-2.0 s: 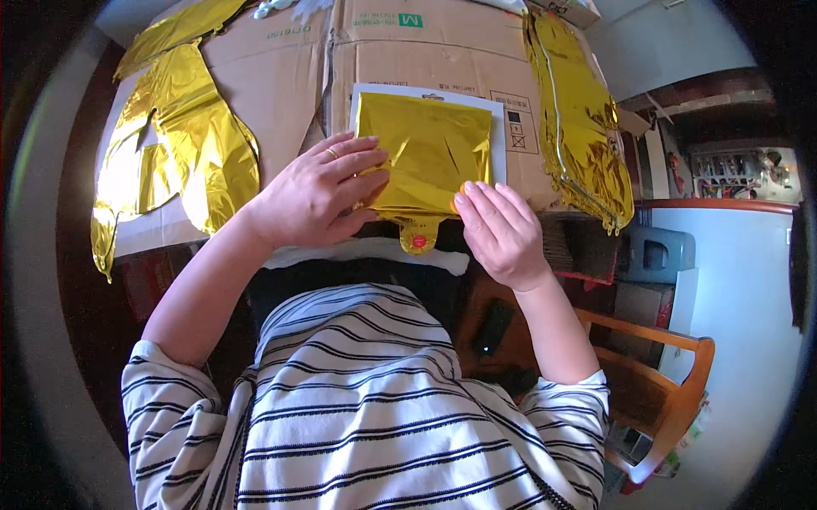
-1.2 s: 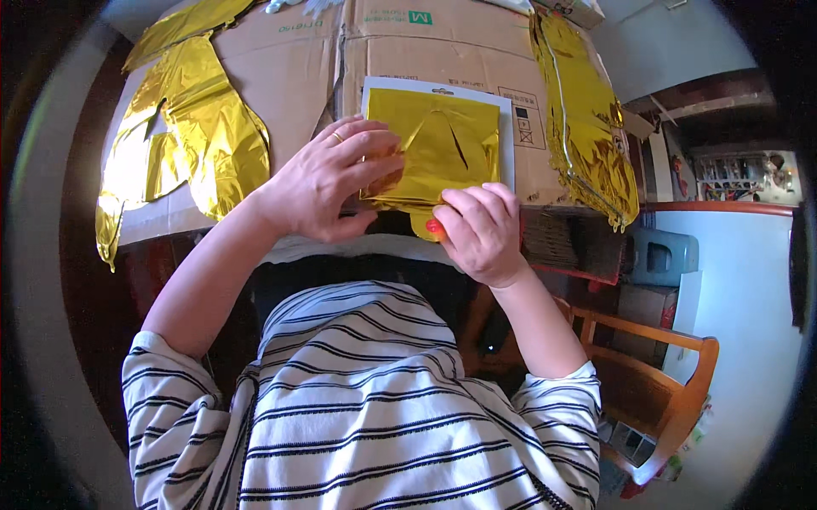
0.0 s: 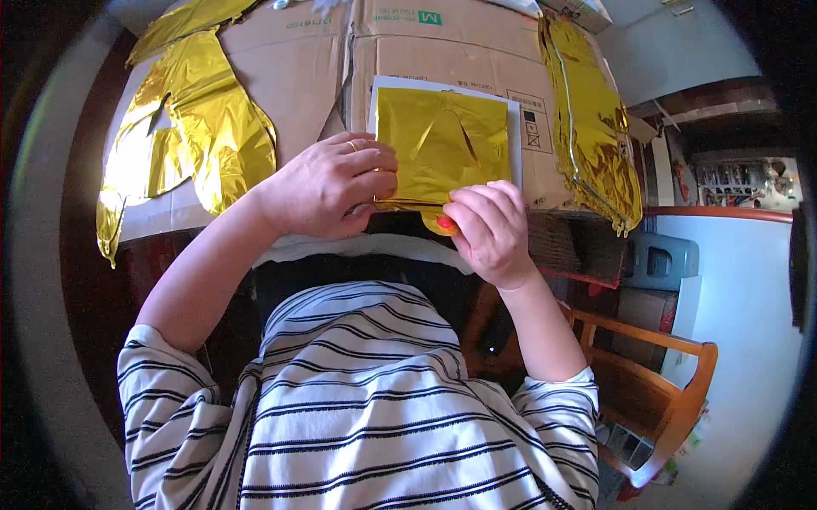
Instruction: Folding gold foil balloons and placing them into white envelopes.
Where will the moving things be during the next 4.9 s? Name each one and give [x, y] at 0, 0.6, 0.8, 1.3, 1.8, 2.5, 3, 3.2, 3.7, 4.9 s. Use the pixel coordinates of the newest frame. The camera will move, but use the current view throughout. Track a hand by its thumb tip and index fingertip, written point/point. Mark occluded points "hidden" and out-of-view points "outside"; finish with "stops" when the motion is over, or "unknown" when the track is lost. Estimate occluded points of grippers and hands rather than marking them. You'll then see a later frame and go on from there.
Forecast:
folded gold foil balloon: [443, 147] [444, 149] [444, 150] [445, 149] [445, 148] [446, 141] [448, 128] [449, 126] [448, 127] [443, 145]
left hand: [362, 202]/[395, 181] [369, 200]/[379, 182] [364, 204]/[377, 184] [373, 204]/[378, 183] [373, 168]/[389, 157] [382, 162]/[389, 148] [380, 145]/[379, 131] [384, 143]/[380, 131] [383, 141]/[380, 126] [378, 192]/[390, 163]
right hand: [451, 219]/[451, 207] [451, 223]/[450, 212] [452, 221]/[450, 210] [451, 219]/[453, 208] [458, 223]/[455, 208] [462, 211]/[461, 193] [465, 163]/[475, 153] [457, 169]/[470, 169] [401, 213]/[398, 164] [515, 193]/[523, 186]

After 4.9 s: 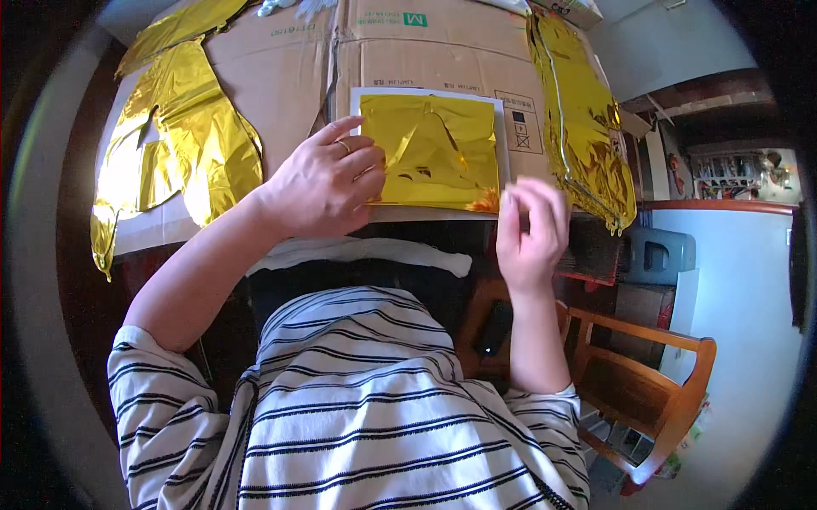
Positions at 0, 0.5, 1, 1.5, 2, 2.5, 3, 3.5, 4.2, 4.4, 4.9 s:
folded gold foil balloon: [428, 150] [430, 154] [423, 148] [428, 146] [429, 138] [407, 134] [407, 134] [407, 134] [427, 139] stops
small white ribbon coil: hidden hidden hidden hidden hidden outside outside outside [508, 196] [502, 195] [490, 206]
left hand: [364, 200]/[375, 171] [420, 200]/[408, 104] [409, 189]/[389, 89] [421, 191]/[403, 104] [422, 187]/[399, 95] [354, 208]/[363, 133] [312, 186]/[317, 140] [317, 183]/[323, 135] [403, 207]/[412, 184] stops
right hand: [502, 196]/[511, 189] [455, 150]/[479, 103] [448, 150]/[475, 101] [454, 151]/[476, 102] [464, 136]/[477, 92] outside [288, 4]/outside outside [513, 202]/[516, 193] [509, 201]/[513, 192] [493, 215]/[501, 207]

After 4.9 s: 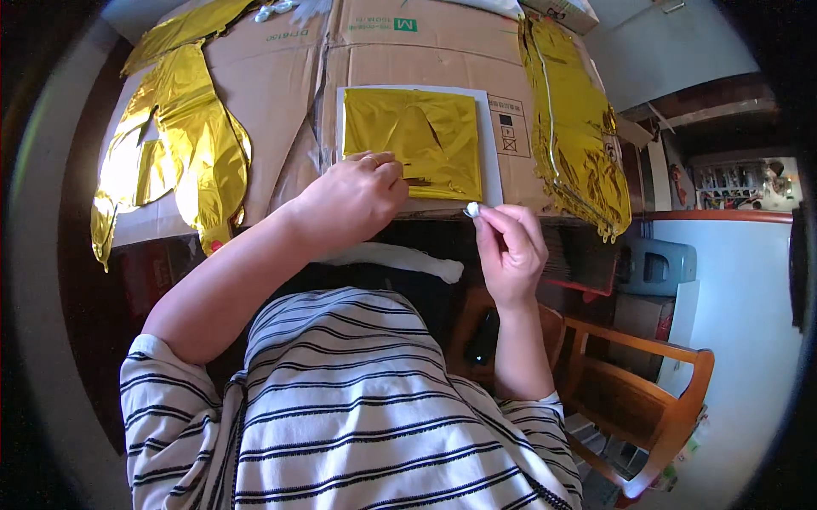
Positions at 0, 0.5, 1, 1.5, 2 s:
small white ribbon coil: [472, 209] [442, 191] hidden hidden hidden
left hand: [383, 206]/[390, 187] [388, 187]/[381, 180] [384, 184]/[396, 163] [392, 205]/[400, 184] [415, 165]/[377, 88]
right hand: [476, 219]/[483, 210] [455, 204]/[456, 193] [451, 189]/[448, 186] [518, 192]/[521, 176] [427, 133]/[451, 93]

